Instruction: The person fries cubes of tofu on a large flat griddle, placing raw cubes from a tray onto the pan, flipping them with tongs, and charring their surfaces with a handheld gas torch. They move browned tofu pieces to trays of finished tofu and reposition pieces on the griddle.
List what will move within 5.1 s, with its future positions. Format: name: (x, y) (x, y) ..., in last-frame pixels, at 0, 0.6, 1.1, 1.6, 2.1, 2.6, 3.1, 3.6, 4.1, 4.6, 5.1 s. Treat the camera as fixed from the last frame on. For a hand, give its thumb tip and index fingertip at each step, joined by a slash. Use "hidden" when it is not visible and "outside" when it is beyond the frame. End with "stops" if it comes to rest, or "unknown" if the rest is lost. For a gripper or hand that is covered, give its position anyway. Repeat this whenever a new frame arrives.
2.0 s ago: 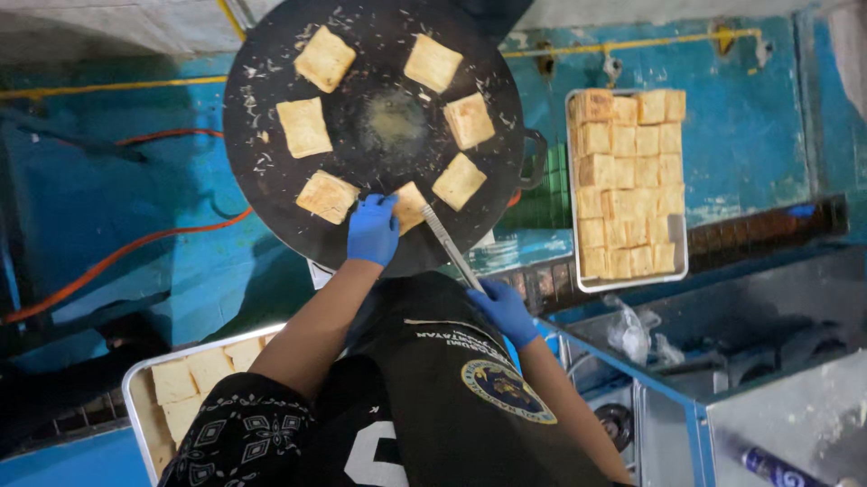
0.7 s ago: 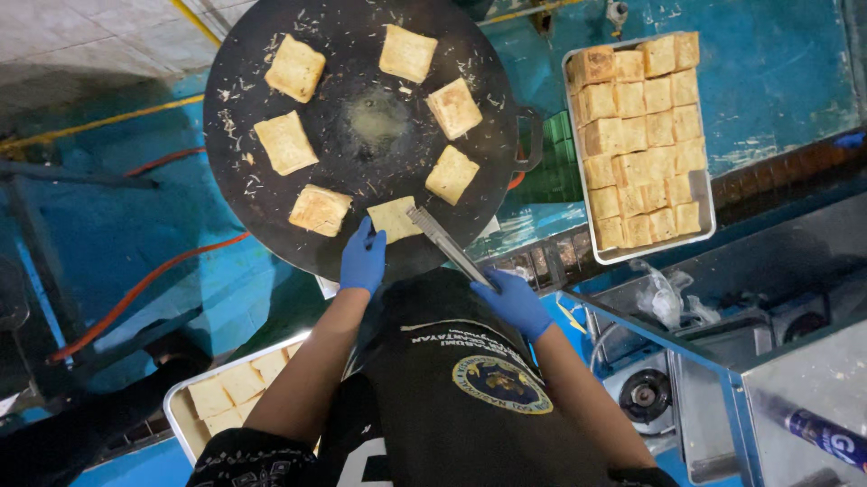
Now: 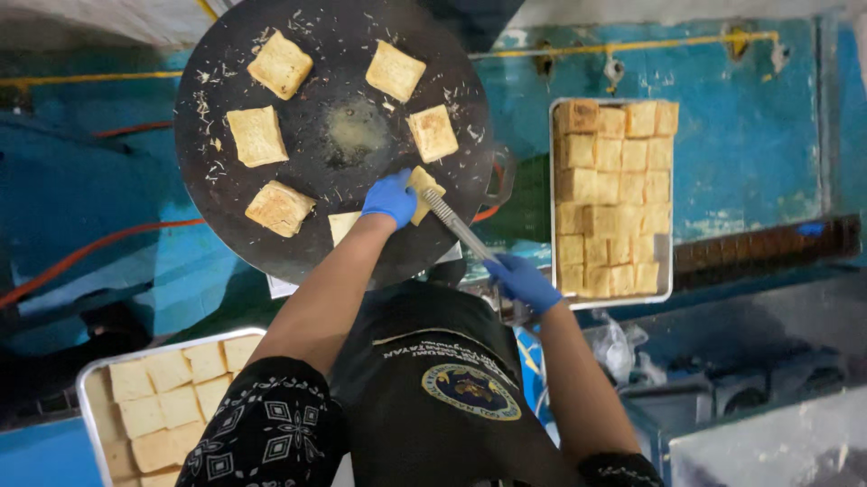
metal tongs: (462, 231) (459, 238) (461, 254) (508, 153) (498, 137) (515, 168) (474, 119) (452, 118) (449, 110) (491, 122) (370, 116)
tofu cube: (432, 134) (432, 134) (432, 134) (435, 133) (434, 122) (434, 148) stops
left hand: (415, 182)/(410, 163) (401, 192)/(399, 176) (411, 190)/(408, 180) (417, 137)/(397, 120) (405, 103)/(399, 100) (412, 145)/(401, 136) (399, 114)/(386, 97) (382, 85)/(373, 49) (366, 84)/(370, 72) (392, 160)/(395, 141) (394, 262)/(398, 243)
right hand: (483, 260)/(481, 263) (501, 284)/(496, 247) (501, 287)/(498, 260) (530, 169)/(538, 188) (528, 158)/(523, 136) (562, 182)/(548, 154) (503, 140)/(498, 146) (466, 139)/(461, 131) (504, 137)/(477, 101) (533, 160)/(530, 120) (395, 134)/(395, 144)

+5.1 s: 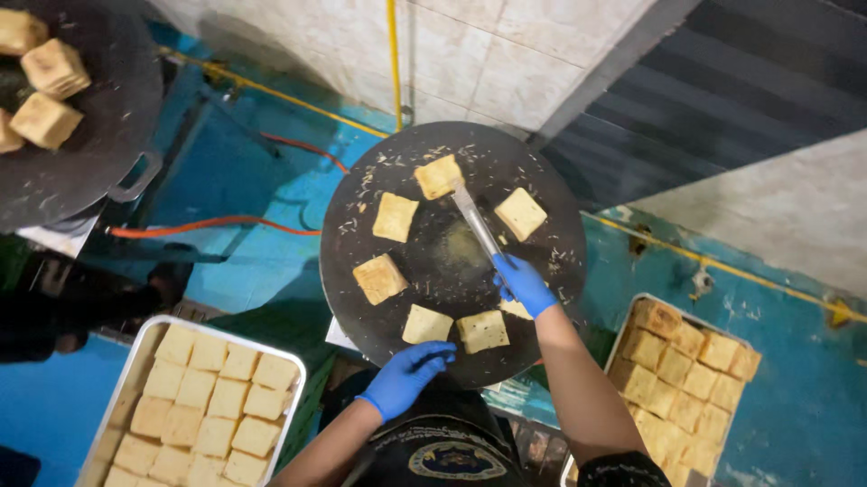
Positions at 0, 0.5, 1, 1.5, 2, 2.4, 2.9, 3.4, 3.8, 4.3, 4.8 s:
metal tongs: (478, 229) (476, 218) (487, 234) (470, 245) (452, 242) (456, 245) (468, 267) (449, 280) (457, 275) (490, 324) (570, 476)
left hand: (440, 364)/(451, 349) (439, 366)/(450, 352) (430, 364)/(444, 351) (397, 300)/(406, 291) (398, 193)/(394, 189) (388, 192)/(390, 194) (379, 222)/(376, 213) (378, 276)/(372, 267) (374, 286)/(370, 255) (366, 306)/(365, 277) (362, 269)/(350, 249)
right hand: (492, 253)/(487, 259) (481, 246)/(478, 246) (518, 271)/(517, 243) (492, 271)/(497, 293) (468, 263)/(469, 262) (507, 270)/(489, 242) (499, 306)/(503, 270) (483, 290)/(485, 286) (503, 295)/(488, 266) (509, 383)/(528, 351) (532, 474)/outside

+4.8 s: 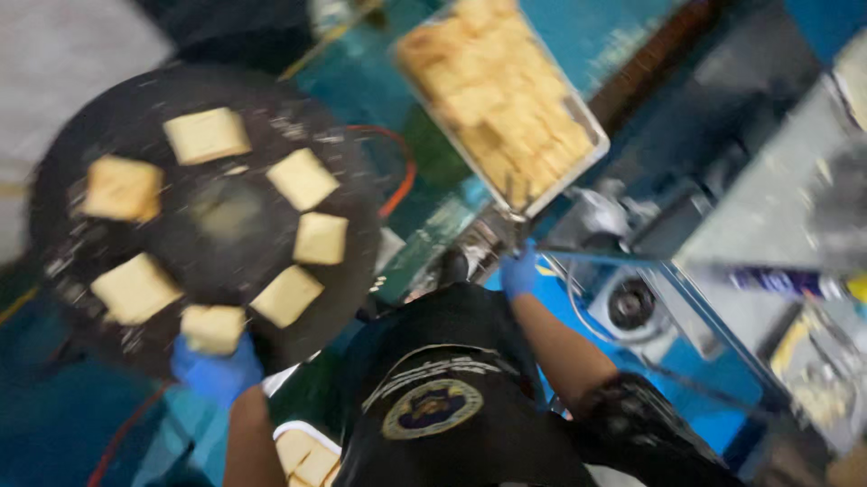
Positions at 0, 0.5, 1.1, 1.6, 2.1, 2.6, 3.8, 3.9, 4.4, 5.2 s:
metal tongs: (516, 214) (518, 197) (520, 177) stops
gas torch with yellow head: (793, 283) (793, 283) (769, 283) (693, 249) (553, 259) (511, 252) (425, 243) (418, 262) (404, 253) (411, 260)
left hand: (232, 321)/(199, 326) (321, 383)/(305, 375) (437, 278)/(433, 273) (648, 293)/(655, 233) (577, 274)/(543, 228) (543, 267)/(481, 240) (398, 251)/(381, 229) (403, 251)/(401, 240) (435, 279)/(436, 278) (438, 290)/(437, 284)
right hand: (501, 245)/(527, 225) (495, 191)/(538, 176) (799, 270)/(854, 270) (707, 255)/(712, 246) (579, 257)/(578, 241) (532, 241)/(540, 231) (425, 291)/(415, 223) (429, 304)/(412, 236) (418, 293)/(395, 227) (424, 301)/(403, 237)

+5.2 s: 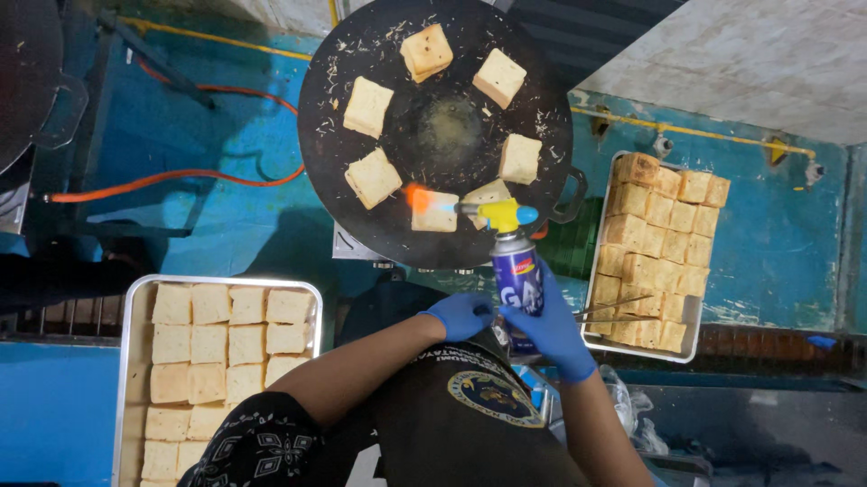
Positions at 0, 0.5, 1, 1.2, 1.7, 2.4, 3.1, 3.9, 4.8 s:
gas torch with yellow head: (518, 277) (525, 278) (529, 290) (531, 282) (526, 289) (515, 297) (486, 309) (492, 315) (514, 309)
left hand: (493, 319)/(492, 316) (495, 321)/(491, 317) (497, 321)/(495, 318) (501, 323)/(496, 319) (494, 325)/(493, 321) (466, 321)/(462, 317) (433, 319)/(431, 314) (433, 324)/(431, 319) (439, 314)/(436, 310)
right hand: (503, 311)/(528, 257) (510, 312)/(540, 258) (513, 325)/(545, 274) (515, 316)/(547, 264) (512, 323)/(541, 272) (502, 328)/(529, 281) (477, 348)/(510, 290) (483, 350)/(516, 295) (498, 334)/(525, 299)

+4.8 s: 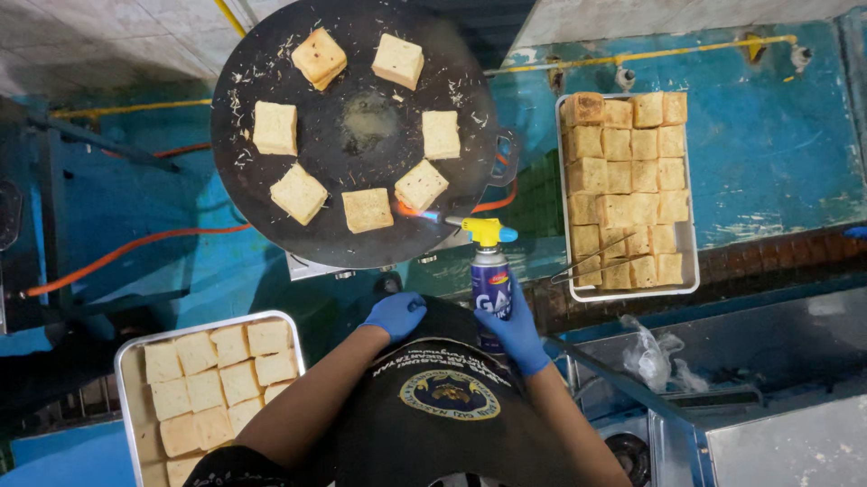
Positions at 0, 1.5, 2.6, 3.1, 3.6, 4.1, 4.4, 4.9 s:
gas torch with yellow head: (490, 284) (492, 267) (509, 262) (518, 270) (514, 266) (528, 240) (531, 186) (531, 214)
left hand: (425, 308)/(423, 305) (437, 302)/(435, 298) (444, 300)/(444, 296) (443, 297)/(444, 292) (440, 299)/(442, 294) (431, 287)/(432, 283) (430, 283)/(430, 276) (446, 279)/(446, 272)
right hand: (479, 313)/(500, 271) (478, 302)/(507, 252) (492, 297)/(523, 245) (500, 303)/(540, 251) (494, 297)/(534, 249) (514, 270)/(541, 232) (518, 214)/(538, 180) (526, 240)/(539, 199)

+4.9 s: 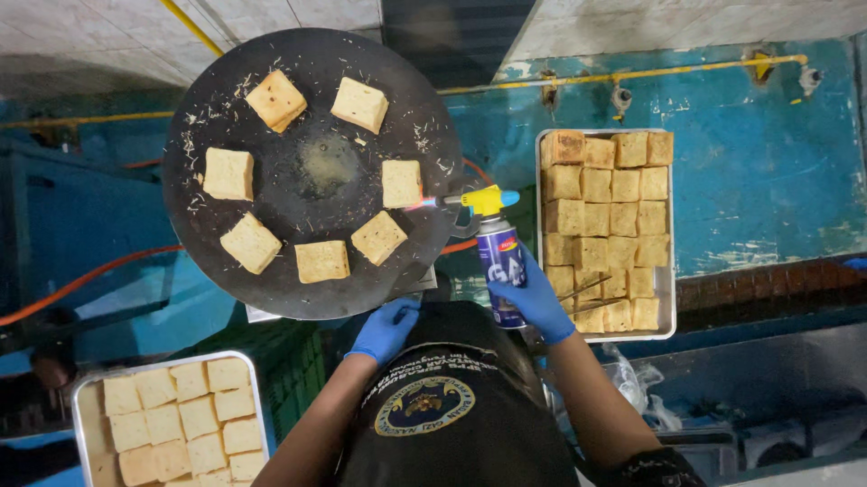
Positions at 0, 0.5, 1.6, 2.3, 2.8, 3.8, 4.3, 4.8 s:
gas torch with yellow head: (500, 257) (491, 209) (513, 241) (501, 251) (482, 266) (442, 129) (471, 128) (472, 126)
left hand: (413, 316)/(414, 307) (428, 307)/(428, 297) (449, 302)/(450, 295) (453, 303)/(453, 296) (453, 304)/(452, 297) (416, 303)/(413, 295) stops
right hand: (492, 286)/(511, 240) (484, 242)/(499, 191) (509, 278)/(519, 208) (505, 288)/(508, 217) (491, 301)/(489, 234) (446, 166)/(448, 101) (471, 167)/(475, 103) (471, 163)/(475, 95)

